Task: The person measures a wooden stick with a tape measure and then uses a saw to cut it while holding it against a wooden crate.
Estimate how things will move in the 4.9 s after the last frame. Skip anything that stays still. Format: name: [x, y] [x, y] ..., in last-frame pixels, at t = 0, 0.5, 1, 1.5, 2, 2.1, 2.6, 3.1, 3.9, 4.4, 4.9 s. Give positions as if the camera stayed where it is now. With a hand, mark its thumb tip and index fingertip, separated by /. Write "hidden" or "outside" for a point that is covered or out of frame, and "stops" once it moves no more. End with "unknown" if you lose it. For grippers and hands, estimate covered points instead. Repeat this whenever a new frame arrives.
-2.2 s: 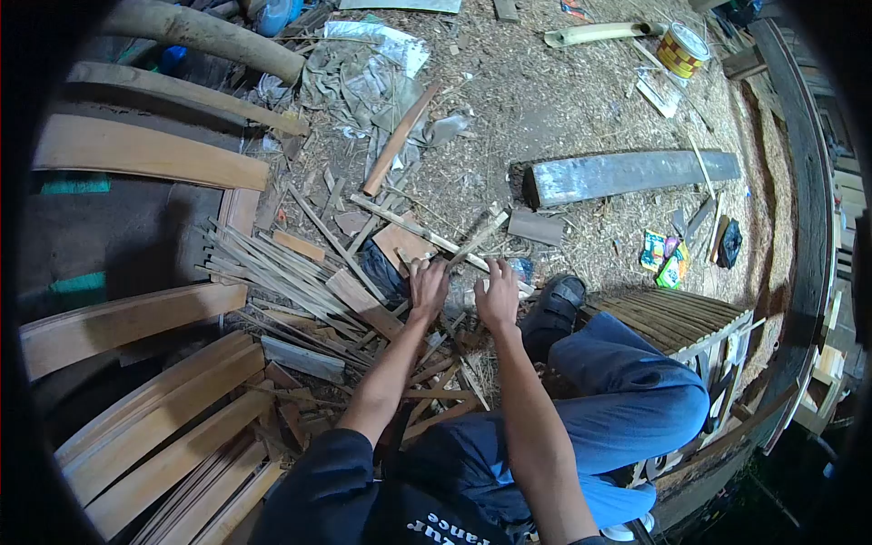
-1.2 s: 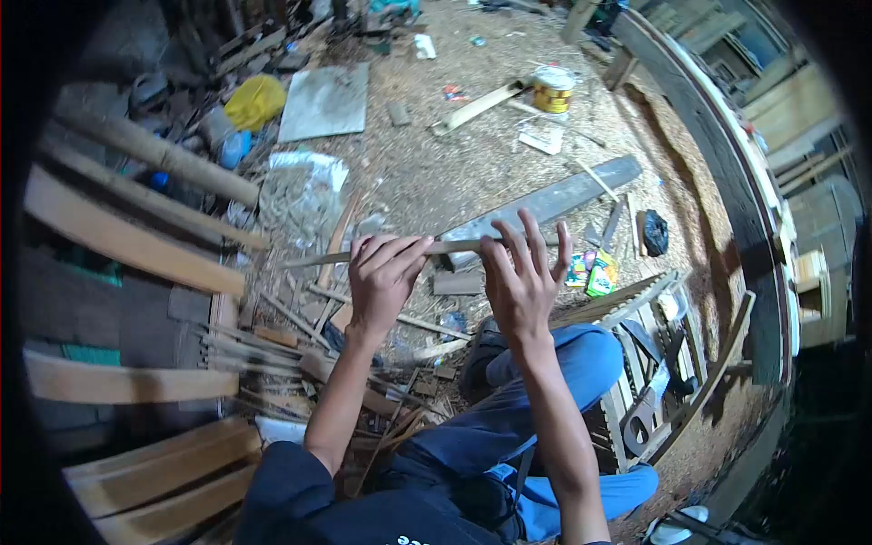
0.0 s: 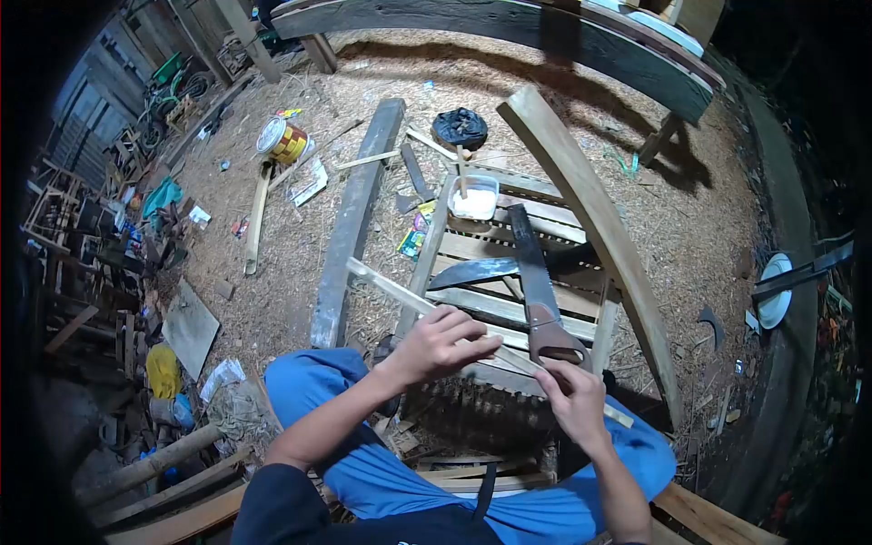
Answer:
thin pale wooden stick: [488, 346] [451, 272] [480, 332] [482, 350] [480, 350] [478, 338] [467, 339] [438, 331] [479, 314] [492, 327] [488, 335]
left hand: [484, 351]/[501, 337] [444, 291]/[440, 252] [460, 344]/[495, 335] [463, 357]/[461, 337] [463, 358]/[469, 329] [455, 348]/[456, 319] [450, 357]/[475, 340] [449, 352]/[452, 336] [431, 328]/[435, 301] [441, 340]/[456, 321] [407, 332]/[407, 311]
right hand: [536, 370]/[543, 365] [521, 363]/[517, 359] [525, 351]/[536, 359] [499, 376]/[503, 340] [495, 378]/[489, 348] [516, 364]/[513, 332] [536, 357]/[516, 337] [509, 353]/[526, 353] [548, 327]/[557, 312] [524, 336]/[518, 324] [519, 345]/[509, 337]

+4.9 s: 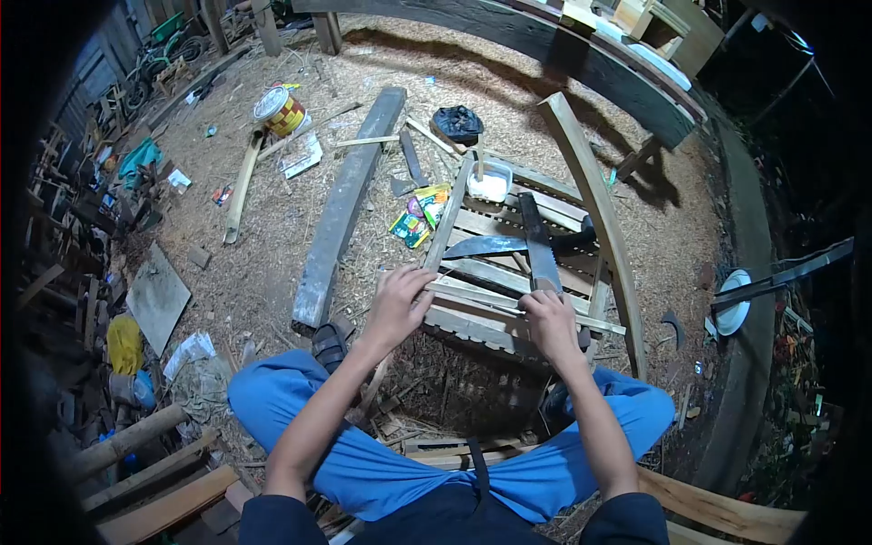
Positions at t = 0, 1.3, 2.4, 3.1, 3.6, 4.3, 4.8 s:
thin pale wooden stick: [501, 302] [512, 310] [512, 310] [512, 310] [512, 310] [504, 302] [500, 276]
pink and teal tape measure: [416, 207] [414, 207] [383, 195] [434, 205] [524, 350] [507, 347] [526, 333]
left hand: [433, 291]/[434, 271] [370, 204]/[368, 193] [376, 193]/[374, 190] [418, 177]/[424, 175] [494, 277]/[484, 272] [462, 301]/[461, 287] [467, 286]/[467, 269]
right hand: [531, 311]/[524, 303] [401, 206]/[415, 197] [367, 193]/[387, 180] [396, 229]/[431, 165] [514, 360]/[520, 319] [494, 341]/[498, 316] [516, 324]/[520, 295]

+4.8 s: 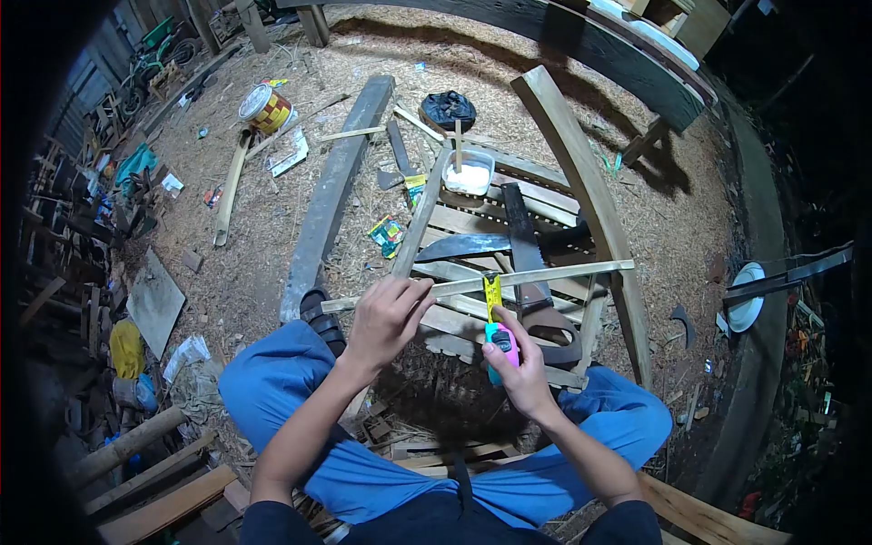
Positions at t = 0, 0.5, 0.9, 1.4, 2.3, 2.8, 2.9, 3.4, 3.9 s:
thin pale wooden stick: [470, 285] [477, 283] [477, 280] [480, 280] [479, 281] [480, 283] [479, 283] [484, 281] [488, 284]
left hand: [429, 298]/[429, 279] [430, 297]/[430, 276] [429, 297]/[429, 276] [433, 296]/[432, 275] [435, 295]/[434, 274] [425, 302]/[447, 277] stops

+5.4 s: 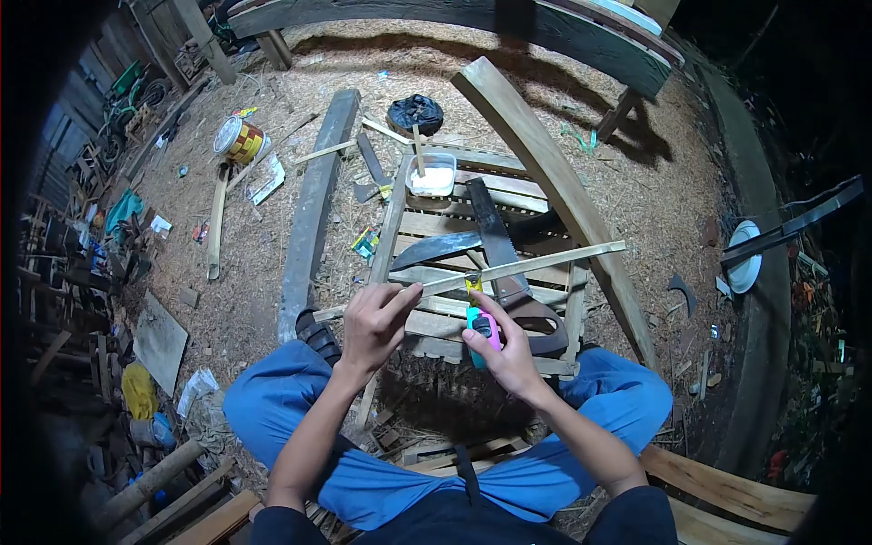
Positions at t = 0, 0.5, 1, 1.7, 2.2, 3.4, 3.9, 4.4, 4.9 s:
thin pale wooden stick: [466, 279] [463, 282] [449, 273] [429, 259] [363, 230] [294, 221] [363, 295] [427, 304] [468, 324]
pink and teal tape measure: [482, 332] [483, 337] [481, 338] [518, 307] [470, 303] [350, 273] [345, 347] stops
right hand: [463, 332]/[474, 287] [460, 336]/[463, 293] [457, 338]/[463, 292] [472, 326]/[521, 266] [413, 329]/[426, 276] [310, 273]/[298, 239] [406, 294]/[388, 266] [464, 321]/[465, 303] [507, 344]/[508, 325]

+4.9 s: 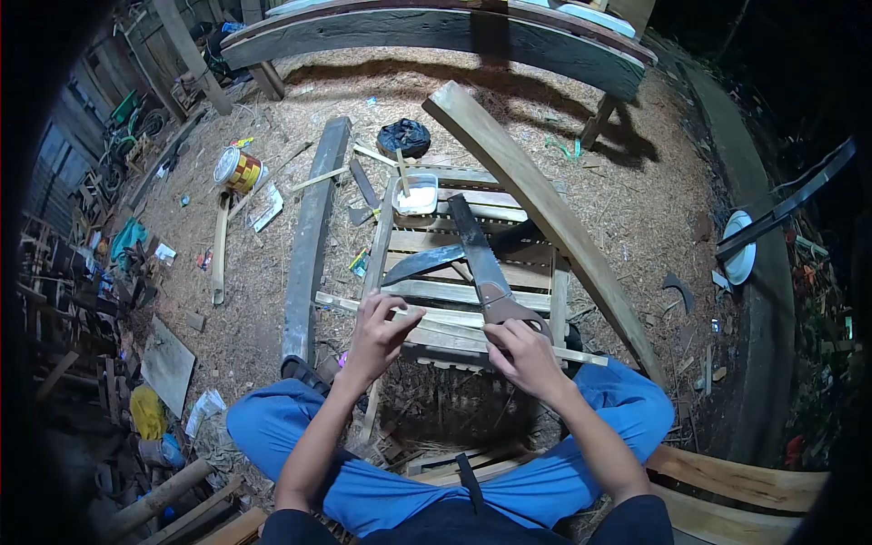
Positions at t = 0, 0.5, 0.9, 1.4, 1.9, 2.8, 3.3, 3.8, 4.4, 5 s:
thin pale wooden stick: [456, 331] [462, 336] [465, 307] [449, 308] [447, 183] stops
pink and teal tape measure: [343, 361] [343, 361] [343, 361] [343, 361] [343, 361] [305, 343] [504, 284] [540, 209] [541, 289] [497, 262]
long wide brown wooden plank: [556, 218] [556, 218] [556, 218] [556, 218] [556, 218] [556, 218] [556, 218] [546, 217] [526, 296] [541, 303]
left hand: [408, 330]/[421, 309] [397, 305]/[392, 291] [420, 320]/[419, 290] [415, 323]/[412, 291] [329, 357]/[309, 333] [325, 354]/[306, 327] [488, 250]/[483, 230] [494, 196]/[511, 168] [454, 286]/[471, 275] [450, 252]/[461, 219]
right hand: [490, 345]/[489, 327] [489, 338]/[497, 326] [487, 318]/[488, 299] [476, 331]/[474, 300] [360, 378]/[339, 357] [333, 370]/[301, 339] [476, 308]/[509, 249] [526, 216]/[548, 205] [529, 287]/[546, 276] [472, 264]/[502, 235]

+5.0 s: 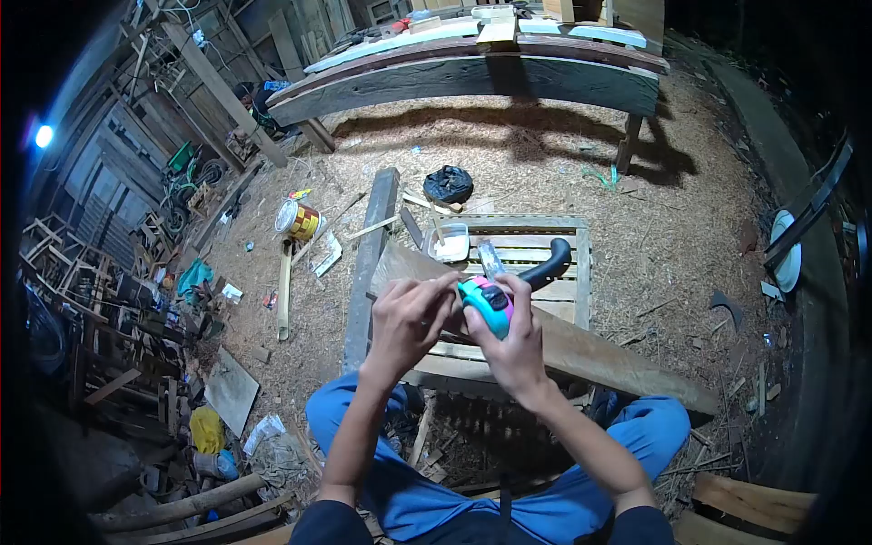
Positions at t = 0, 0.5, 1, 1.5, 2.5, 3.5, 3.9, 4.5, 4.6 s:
pink and teal tape measure: [486, 305] [480, 334] [512, 352] [509, 353] [437, 378] [433, 380] [433, 379] [422, 384] [422, 385]
long wide brown wooden plank: [545, 338] [528, 336] [540, 338] [539, 334] [506, 344] stops
left hand: [451, 298]/[456, 271] [435, 292]/[437, 278] [432, 273]/[432, 258] [434, 276]/[434, 252] [386, 318]/[385, 287] [384, 323]/[382, 293] stops
right hand: [467, 308]/[494, 281] [459, 342]/[491, 313] [498, 360]/[513, 333] [497, 357]/[504, 332] [422, 379]/[421, 358] [419, 382]/[416, 361] [417, 379]/[418, 357] [406, 388]/[404, 364] [406, 388]/[404, 363]

